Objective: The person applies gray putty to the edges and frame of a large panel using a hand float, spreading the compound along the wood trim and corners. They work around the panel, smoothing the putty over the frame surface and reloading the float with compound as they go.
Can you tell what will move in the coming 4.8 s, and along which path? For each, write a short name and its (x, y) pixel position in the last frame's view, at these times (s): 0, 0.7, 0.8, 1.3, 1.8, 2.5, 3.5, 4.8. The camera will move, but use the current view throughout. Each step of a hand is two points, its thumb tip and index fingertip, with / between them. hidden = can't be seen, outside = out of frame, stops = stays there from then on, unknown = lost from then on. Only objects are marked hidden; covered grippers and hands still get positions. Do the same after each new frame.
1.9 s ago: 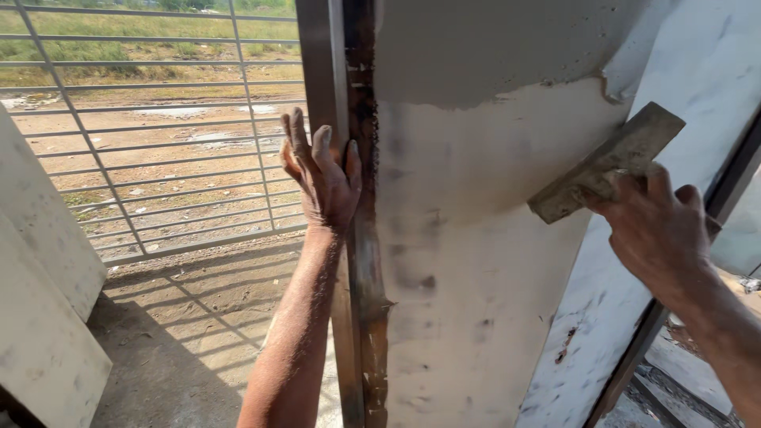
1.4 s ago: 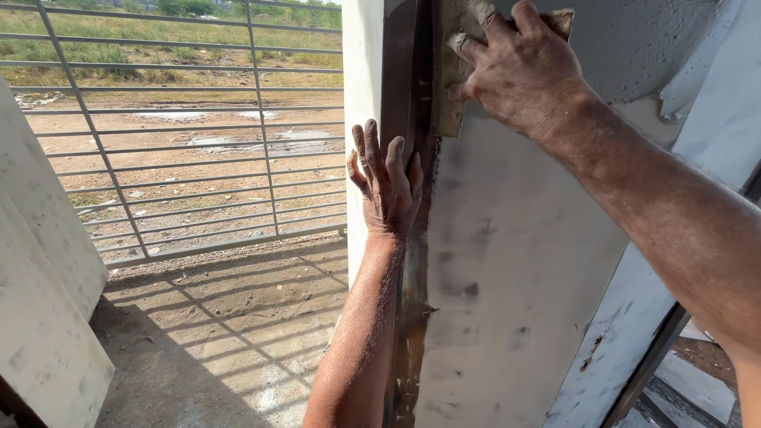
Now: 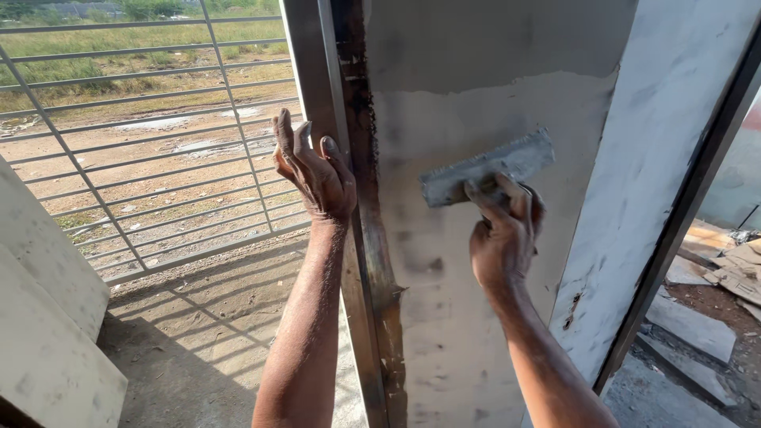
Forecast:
wide T-shaped putty float: (490, 170) (440, 151) (403, 139) (539, 125) (690, 112) (556, 289) (460, 121) (453, 203)
left hand: (327, 139)/(305, 120) (356, 181)/(337, 166) (354, 182)/(336, 165) (350, 176)/(318, 160) (340, 178)/(311, 164) (356, 184)/(334, 164) (370, 193)/(314, 166) (340, 180)/(308, 161)
right hand: (493, 223)/(470, 190) (451, 197)/(429, 190) (429, 185)/(424, 181) (566, 159)/(524, 162) (695, 165)/(662, 154) (539, 324)/(555, 293) (510, 167)/(508, 165) (429, 249)/(421, 230)

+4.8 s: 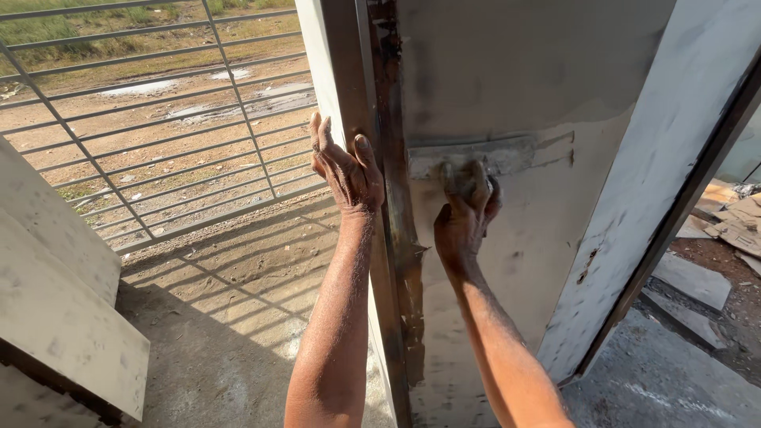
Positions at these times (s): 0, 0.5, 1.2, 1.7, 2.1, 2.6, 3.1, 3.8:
wide T-shaped putty float: (472, 159) (447, 184) (584, 147) (599, 224) (451, 184) (467, 159) (608, 146) (483, 259)
left hand: (359, 137)/(324, 118) (363, 136)/(328, 114) (350, 128)/(301, 121) (358, 137)/(318, 117) (378, 133)/(310, 108) (368, 139)/(308, 121) (361, 159)/(308, 146) (369, 157)/(321, 122)
right hand: (447, 208)/(439, 188) (461, 226)/(436, 211) (608, 183)/(573, 182) (594, 258)/(570, 243) (471, 237)/(479, 233) (489, 209)/(481, 196) (622, 193)/(597, 182) (479, 298)/(462, 269)

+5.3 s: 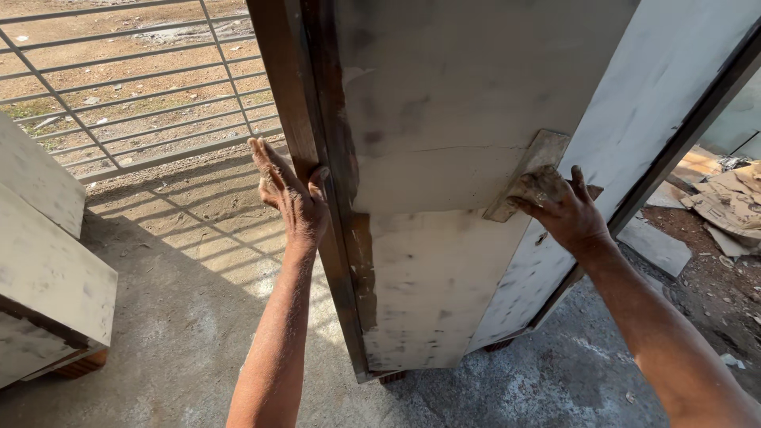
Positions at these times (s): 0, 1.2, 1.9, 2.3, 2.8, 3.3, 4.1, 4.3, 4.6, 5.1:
wide T-shaped putty float: (529, 176) (376, 180) (497, 173) (577, 173) (451, 264) (412, 260) (461, 231) (492, 229) (527, 220) (513, 261)
left hand: (321, 163)/(257, 136) (342, 196)/(250, 165) (340, 195)/(252, 155) (326, 205)/(254, 159) (328, 206)/(246, 164) (335, 209)/(268, 169) (324, 213)/(283, 187) (322, 218)/(282, 200) (326, 240)/(289, 234) (333, 251)/(314, 253)
right hand: (539, 202)/(507, 194) (399, 228)/(399, 220) (503, 219)/(485, 198) (581, 218)/(562, 203) (446, 290)/(431, 265) (389, 275)/(385, 252) (466, 260)/(444, 241) (492, 252)/(471, 239) (529, 245)/(510, 238) unknown

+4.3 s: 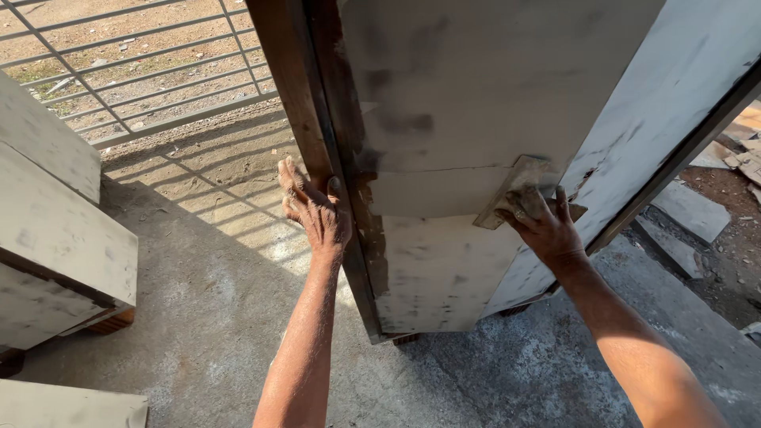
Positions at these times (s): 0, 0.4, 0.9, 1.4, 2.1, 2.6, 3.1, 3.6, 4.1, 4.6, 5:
wide T-shaped putty float: (517, 191) (557, 182) (539, 227) (520, 276) (393, 141) (513, 148) (632, 200) (448, 192) (424, 221) (479, 198) (560, 182)
left hand: (331, 181)/(288, 162) (336, 204)/(297, 199) (344, 216)/(323, 218) (364, 224)/(342, 215) (366, 230)/(349, 227) (362, 226)/(345, 221) (356, 229)/(339, 225) (358, 235)/(355, 224) (361, 238)/(354, 229) (358, 233)/(350, 224) (354, 235)/(339, 226)
right hand: (516, 217)/(493, 203) (558, 209)/(537, 202) unknown

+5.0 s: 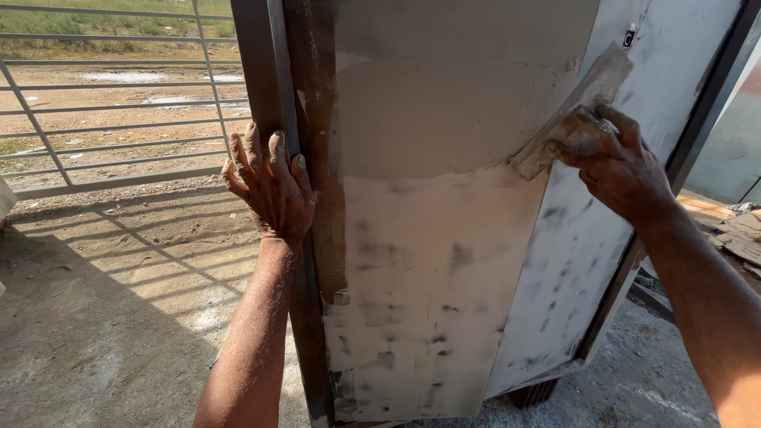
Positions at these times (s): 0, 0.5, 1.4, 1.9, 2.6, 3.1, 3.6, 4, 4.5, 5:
wide T-shaped putty float: (574, 113) (518, 215) (476, 112) (647, 164) (398, 255) (364, 223) (500, 221) (543, 216) (498, 350) (455, 354)
left hand: (297, 141)/(273, 114) (303, 147)/(280, 119) (305, 150)/(292, 114) (295, 145)/(265, 114) (301, 147)/(281, 111) (300, 144)/(271, 108) (299, 145)/(259, 110) (292, 146)/(254, 110) (295, 147)/(260, 112) (297, 190)/(252, 166)
right hand: (591, 163)/(553, 154) (523, 262)/(491, 240) (500, 157)/(476, 152) (656, 216)/(622, 204) (374, 286)/(368, 262) (392, 262)/(367, 249) (519, 255)/(485, 247) (564, 252)/(528, 245) (486, 355)/(491, 339) (435, 389)/(455, 347)

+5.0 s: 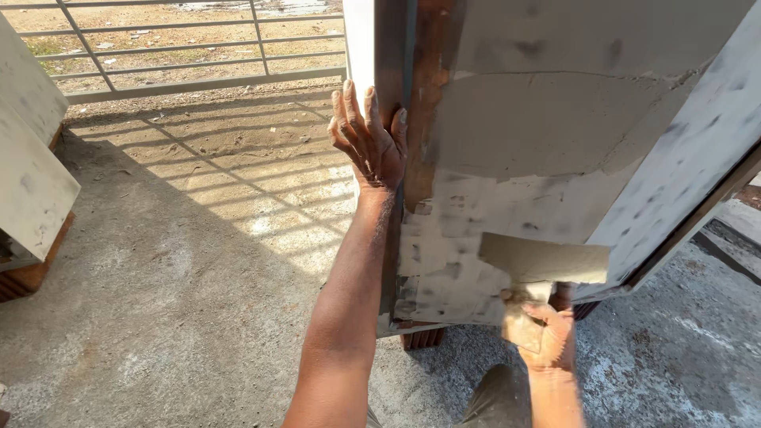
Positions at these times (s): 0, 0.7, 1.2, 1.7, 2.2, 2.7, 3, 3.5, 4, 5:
wide T-shaped putty float: (541, 264) (466, 117) (625, 125) (754, 206) (698, 240) (645, 275) (508, 271) (467, 190) (467, 207) (605, 189)
left hand: (406, 81)/(364, 48) (392, 87)/(371, 53) (389, 92)/(364, 64) (378, 116)/(343, 99) (305, 386)/(276, 391) outside (367, 233)/(322, 212) (389, 233)/(345, 216) (393, 232)/(344, 207) (382, 223)/(344, 197)
right hand: (518, 294)/(540, 258) (497, 171)/(490, 164) (633, 182)/(608, 166) (728, 250)/(744, 213) (694, 264)/(698, 241) (648, 299)/(662, 276) (506, 310)/(507, 289) (436, 234)/(435, 202) (470, 259)/(458, 244) (607, 224)/(582, 215)

